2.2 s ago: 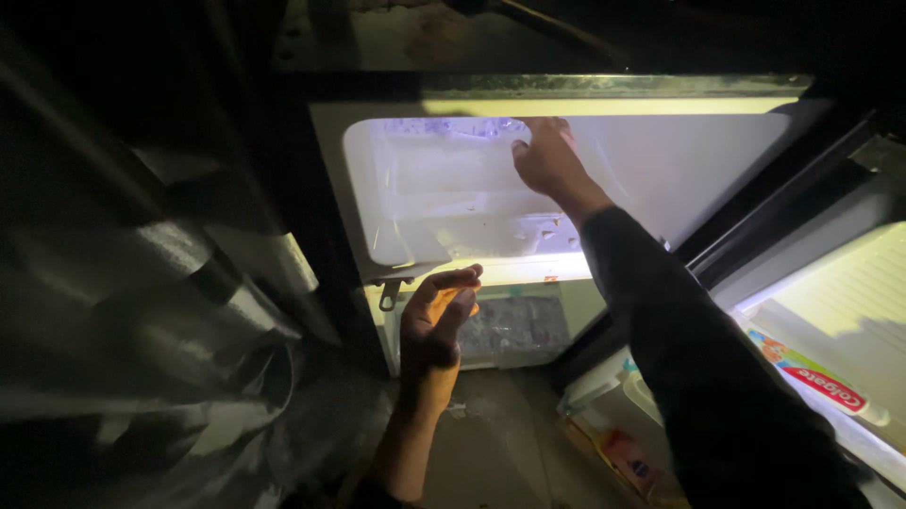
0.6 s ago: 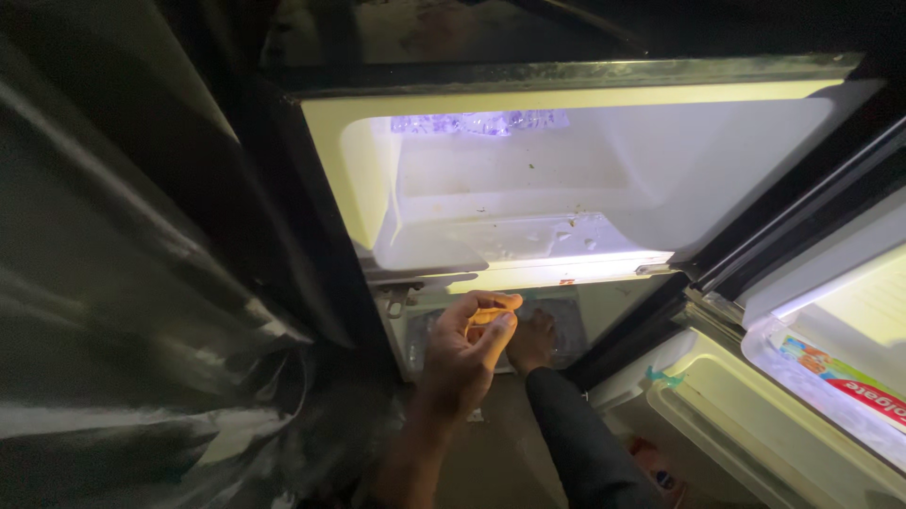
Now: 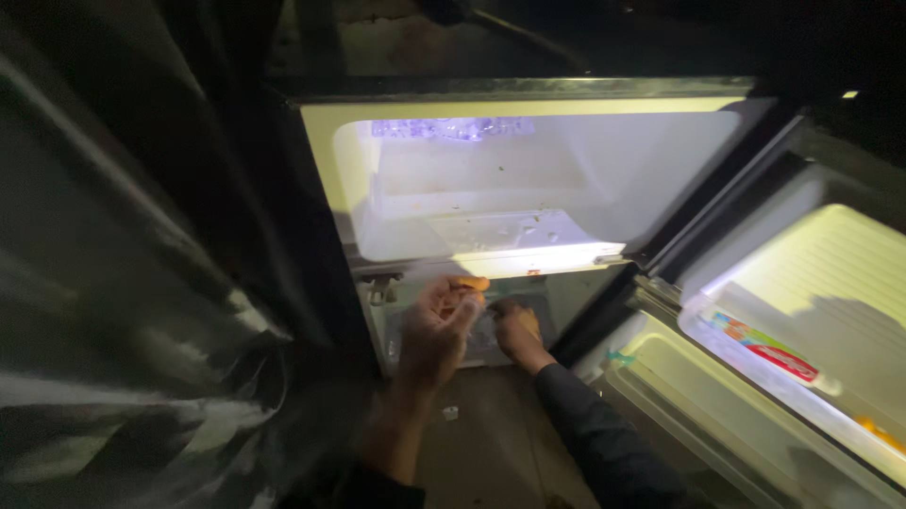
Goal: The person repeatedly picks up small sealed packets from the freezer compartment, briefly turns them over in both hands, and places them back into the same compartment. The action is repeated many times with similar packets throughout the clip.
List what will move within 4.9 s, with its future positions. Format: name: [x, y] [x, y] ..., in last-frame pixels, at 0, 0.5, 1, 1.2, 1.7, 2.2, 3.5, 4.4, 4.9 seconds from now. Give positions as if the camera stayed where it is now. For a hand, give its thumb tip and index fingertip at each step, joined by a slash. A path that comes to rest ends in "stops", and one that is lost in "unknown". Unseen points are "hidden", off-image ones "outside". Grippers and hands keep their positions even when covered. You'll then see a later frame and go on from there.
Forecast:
clear water sachet with purple print: hidden [516, 357] [570, 279] [579, 277] [584, 277] [571, 278] [559, 284] [563, 154] hidden
left hand: [477, 296]/[483, 282] [450, 277]/[454, 266] [510, 294]/[482, 267] [552, 305]/[525, 273] [544, 300]/[526, 273] [514, 296]/[520, 264] [513, 304]/[504, 268] [486, 287]/[492, 267] [486, 281]/[489, 265]
right hand: [497, 313]/[491, 306] [546, 337]/[531, 326] [610, 298]/[587, 274] [610, 299]/[584, 274] [622, 300]/[597, 271] [569, 326]/[571, 324] [591, 317]/[583, 267] [569, 154]/[572, 131] [535, 125]/[534, 120]

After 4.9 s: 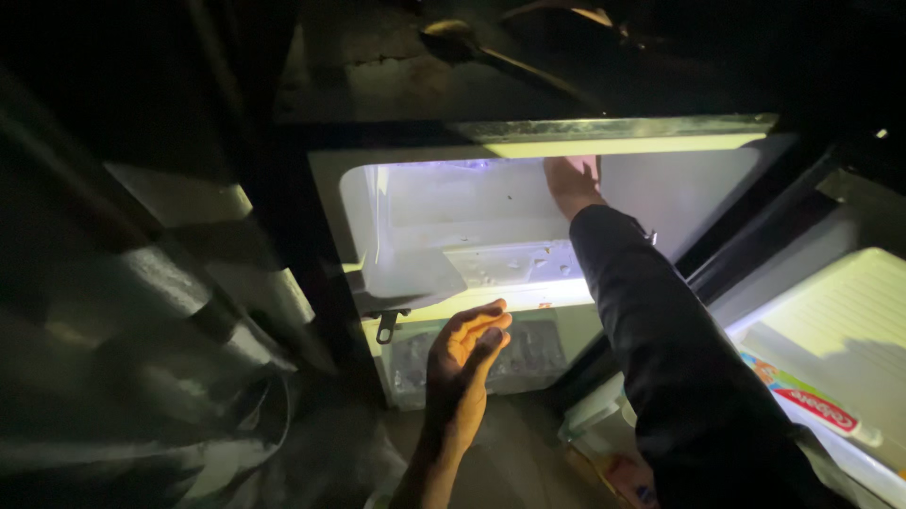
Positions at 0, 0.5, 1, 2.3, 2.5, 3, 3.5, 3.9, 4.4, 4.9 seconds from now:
clear water sachet with purple print: hidden hidden hidden hidden hidden hidden [531, 404] [585, 384] [620, 336] [619, 336]
left hand: [498, 332]/[501, 314] [507, 335]/[510, 317] [504, 335]/[505, 316] [518, 369]/[516, 355] [520, 371]/[518, 352] [516, 373]/[513, 361] [508, 359]/[509, 341] [492, 339]/[486, 318] [603, 402]/[591, 359] [587, 391]/[581, 356]
right hand: [547, 163]/[545, 157] [555, 163]/[552, 151] [545, 176]/[542, 156] [532, 367]/[554, 346] [533, 363]/[552, 342] [531, 359]/[539, 338] [548, 396]/[545, 372] [629, 407]/[616, 363] [656, 364]/[615, 323] [660, 361]/[620, 324]

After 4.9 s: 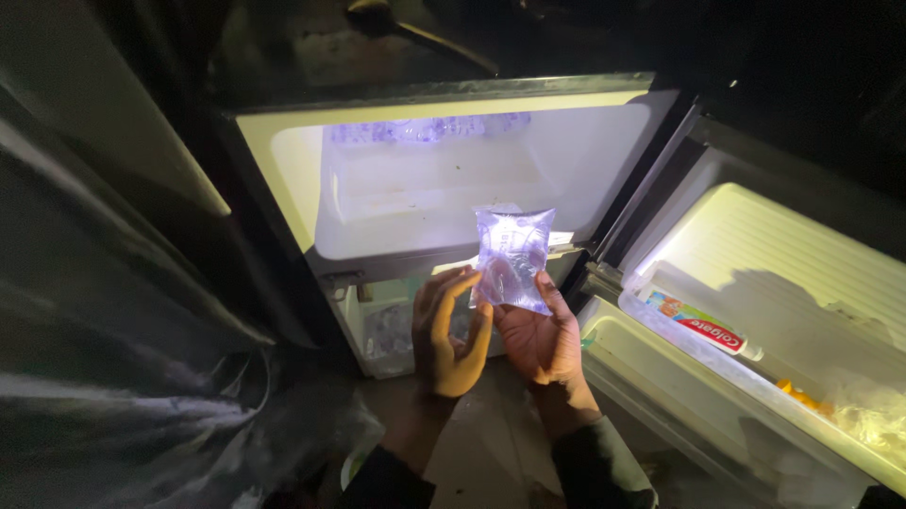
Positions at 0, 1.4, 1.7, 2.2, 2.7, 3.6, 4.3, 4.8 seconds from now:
clear water sachet with purple print: [511, 259] [464, 276] [473, 269] [467, 269] [450, 235] [348, 167] [359, 172] [359, 172]
left hand: [485, 305]/[475, 275] [423, 297]/[434, 272] [440, 304]/[438, 267] [424, 304]/[427, 272] [397, 292]/[401, 261] [354, 286]/[359, 269] [332, 282]/[345, 276] [348, 278]/[361, 269]
right hand: [544, 276]/[519, 253] [441, 323]/[473, 270] [479, 307]/[485, 259] [496, 293]/[457, 255] [450, 259]/[454, 221] [322, 186]/[329, 147] [429, 338]/[426, 337] [364, 331]/[366, 318]

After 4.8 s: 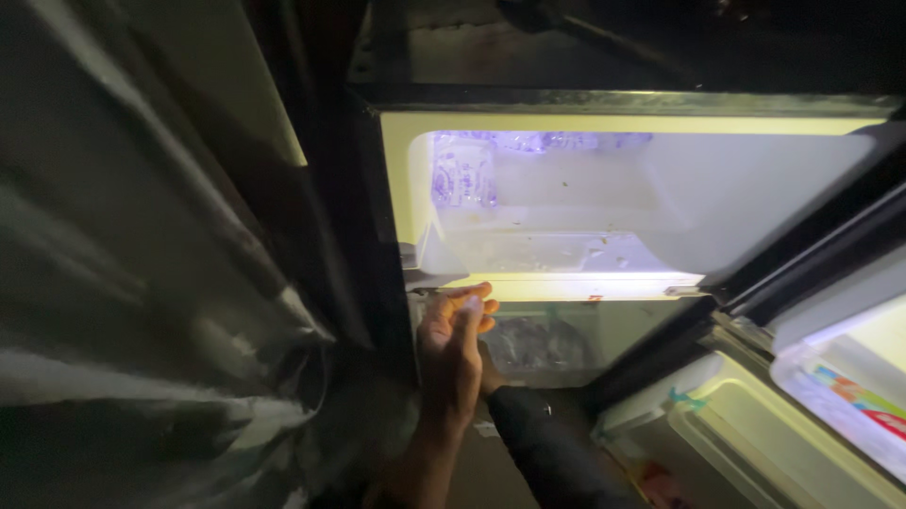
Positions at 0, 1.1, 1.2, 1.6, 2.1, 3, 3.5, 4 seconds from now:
clear water sachet with purple print: hidden hidden hidden [528, 380] [630, 329] [638, 326] [629, 326] [600, 331]
left hand: [474, 300]/[485, 289] [496, 304]/[502, 293] [499, 307]/[502, 298] [491, 306]/[491, 295] [570, 332]/[553, 299] [609, 354]/[588, 303] [576, 337]/[579, 304] [562, 350]/[583, 315]
right hand: [453, 345]/[457, 331] [498, 315]/[501, 300] [473, 326]/[479, 311] [571, 385]/[554, 363] [685, 379]/[649, 315] [725, 383]/[651, 318] [635, 391]/[680, 327] [575, 409]/[592, 340]

